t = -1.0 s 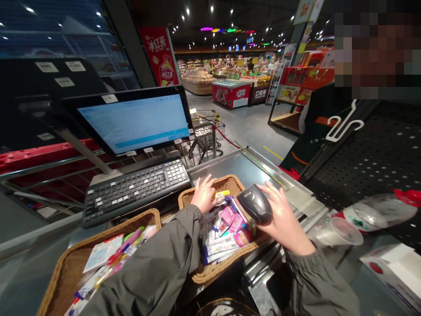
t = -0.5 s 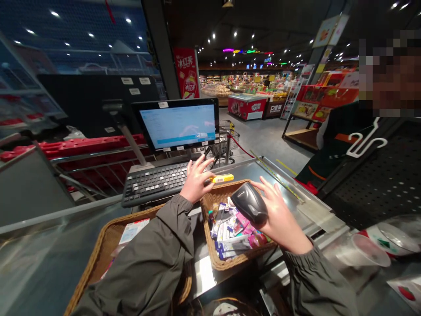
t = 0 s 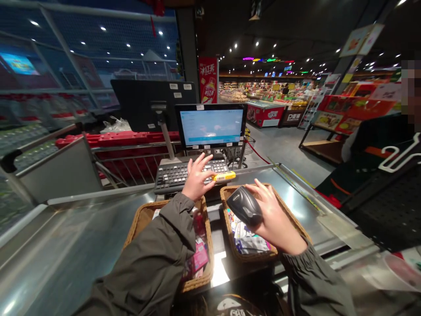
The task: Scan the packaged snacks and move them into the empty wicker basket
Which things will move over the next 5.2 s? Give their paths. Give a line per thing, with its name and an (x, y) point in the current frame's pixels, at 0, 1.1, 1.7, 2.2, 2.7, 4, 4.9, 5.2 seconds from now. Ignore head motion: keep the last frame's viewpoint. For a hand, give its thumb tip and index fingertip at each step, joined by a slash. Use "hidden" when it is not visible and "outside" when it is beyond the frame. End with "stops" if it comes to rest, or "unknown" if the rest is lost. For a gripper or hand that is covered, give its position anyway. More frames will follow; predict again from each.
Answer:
black barcode scanner: (245, 206) (229, 214) (221, 218) (271, 206) (307, 208) (290, 198) (262, 209) (259, 212)
small yellow snack pack: (224, 176) (202, 186) (193, 224) (193, 225) stops
pink snack packet: (261, 220) (261, 220) (261, 220) (261, 220) (261, 220) (258, 176) (242, 172) (239, 174)
left hand: (214, 180)/(216, 177) (191, 192)/(193, 191) (192, 231)/(192, 227) (221, 221)/(220, 213) (266, 231)/(259, 212) (249, 183)/(250, 170) (231, 181)/(232, 166) (227, 184)/(229, 168)
right hand: (249, 217)/(242, 199) (233, 227)/(226, 209) (226, 232)/(219, 213) (269, 219)/(267, 199) (305, 218)/(303, 201) (290, 207)/(287, 190) (266, 218)/(259, 201) (264, 222)/(256, 203)

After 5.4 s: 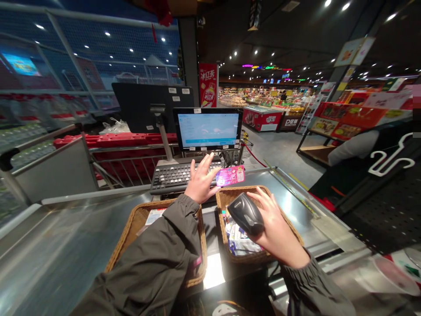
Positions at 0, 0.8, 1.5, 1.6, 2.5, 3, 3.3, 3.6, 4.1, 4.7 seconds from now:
black barcode scanner: (245, 214) (239, 218) (224, 217) (222, 214) (278, 201) (276, 193) (276, 191) (278, 191) (283, 195) (275, 203)
pink snack packet: (230, 176) (219, 175) (180, 208) (182, 218) stops
white and blue snack stick: hidden hidden hidden hidden hidden hidden hidden (237, 209) (247, 190) (244, 174)
left hand: (218, 186)/(220, 170) (207, 187)/(208, 170) (175, 217)/(171, 208) (174, 225)/(169, 213) (239, 218)/(233, 207) (239, 218)/(241, 215) (239, 217)/(242, 213) (238, 220)/(238, 218) (238, 189)/(239, 189) (235, 180)/(233, 179)
right hand: (252, 225)/(244, 207) (243, 228)/(235, 209) (228, 228)/(222, 209) (226, 227)/(219, 209) (277, 210)/(276, 195) (275, 203)/(272, 188) (276, 201)/(274, 188) (277, 201)/(276, 187) (283, 203)/(281, 187) (279, 212)/(272, 195)

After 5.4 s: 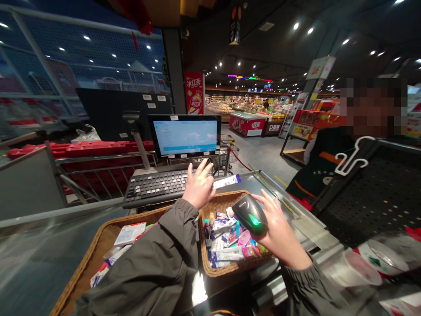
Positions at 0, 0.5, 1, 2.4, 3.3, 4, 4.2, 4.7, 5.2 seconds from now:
black barcode scanner: (250, 215) (246, 215) (208, 220) (228, 222) (258, 205) (260, 201) (256, 203) (242, 214) (233, 225)
white and blue snack stick: (227, 182) (221, 184) (154, 212) (99, 264) stops
white and blue snack stick: hidden hidden hidden hidden hidden (237, 186) (230, 180) (220, 181) (206, 188)
left hand: (213, 188)/(212, 187) (206, 190)/(206, 189) (143, 226)/(139, 227) (198, 237)/(196, 226) (229, 222)/(230, 222) (227, 185)/(229, 184) (220, 182)/(221, 180) (209, 184)/(208, 182) (194, 193)/(193, 191)
right hand: (254, 226)/(247, 208) (249, 227)/(243, 208) (213, 231)/(205, 215) (228, 237)/(225, 214) (257, 214)/(255, 199) (258, 210)/(257, 196) (255, 212)/(253, 196) (246, 224)/(239, 205) (237, 237)/(230, 215)

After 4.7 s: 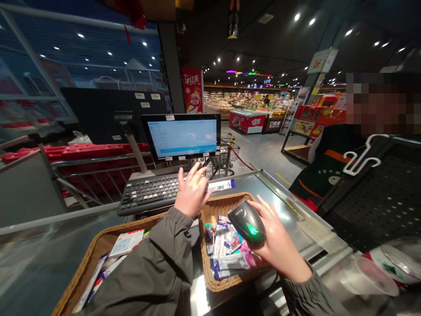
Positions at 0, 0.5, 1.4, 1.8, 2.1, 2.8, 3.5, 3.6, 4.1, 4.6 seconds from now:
black barcode scanner: (247, 223) (237, 237) (176, 256) (162, 260) (176, 255) (261, 229) (267, 214) (267, 213) (271, 214) (266, 216)
white and blue snack stick: (221, 185) (207, 193) (132, 240) (111, 260) (114, 258) stops
left hand: (210, 190)/(209, 187) (193, 201)/(192, 198) (114, 258)/(109, 259) (100, 276)/(93, 274) (105, 275)/(106, 259) (222, 234)/(218, 224) (235, 224)/(235, 222) (235, 225)/(235, 222) (230, 220)/(231, 217) (221, 198)/(222, 200)
right hand: (251, 235)/(243, 213) (242, 250)/(233, 225) (181, 273)/(173, 247) (170, 279)/(160, 255) (181, 273)/(173, 247) (261, 244)/(259, 223) (266, 224)/(264, 209) (266, 224)/(265, 209) (269, 224)/(268, 211) (265, 226)/(264, 210)

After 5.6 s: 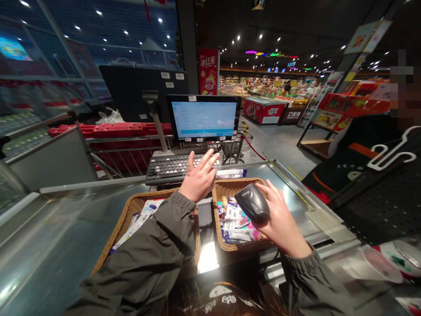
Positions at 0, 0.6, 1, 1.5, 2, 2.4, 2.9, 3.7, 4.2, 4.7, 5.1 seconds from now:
black barcode scanner: (253, 204) (217, 214) (199, 218) (177, 228) (173, 226) (197, 221) (264, 198) (277, 195) (275, 194) (274, 192) (273, 192)
white and blue snack stick: (231, 174) (198, 181) (169, 184) (144, 219) stops
left hand: (213, 177)/(215, 178) (175, 189)/(179, 189) (143, 202)/(145, 200) (127, 232)/(128, 227) (128, 239)/(127, 225) (165, 222)/(163, 208) (228, 208)/(225, 198) (244, 206)/(244, 208) (243, 207)/(248, 206) (246, 198)/(248, 201) (242, 174)/(241, 176)
right hand: (256, 218)/(250, 200) (224, 226)/(215, 208) (204, 232)/(197, 212) (182, 241)/(175, 220) (175, 240)/(169, 217) (202, 232)/(196, 211) (263, 210)/(262, 192) (275, 203)/(274, 188) (275, 202)/(273, 188) (273, 200)/(272, 185) (272, 201)/(271, 185)

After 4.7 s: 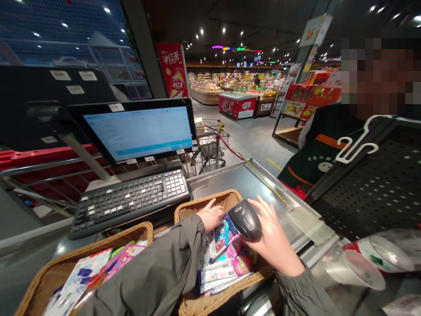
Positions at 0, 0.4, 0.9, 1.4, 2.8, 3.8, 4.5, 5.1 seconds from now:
black barcode scanner: (245, 220) (243, 222) (229, 232) (202, 256) outside (208, 266) (240, 236) (235, 220)
white and blue snack stick: hidden (218, 204) (218, 192) (201, 202) outside (66, 313) stops
left hand: (220, 221)/(223, 222) (206, 197)/(207, 201) (195, 192)/(197, 195) (169, 209)/(172, 212) outside (152, 287)/(159, 276) (206, 227)/(207, 231) (209, 226)/(214, 227)
right hand: (244, 234)/(242, 211) (243, 236)/(241, 212) (233, 245)/(227, 218) (205, 274)/(202, 241) outside (206, 294)/(204, 257) (238, 252)/(236, 224) (235, 235)/(232, 212)

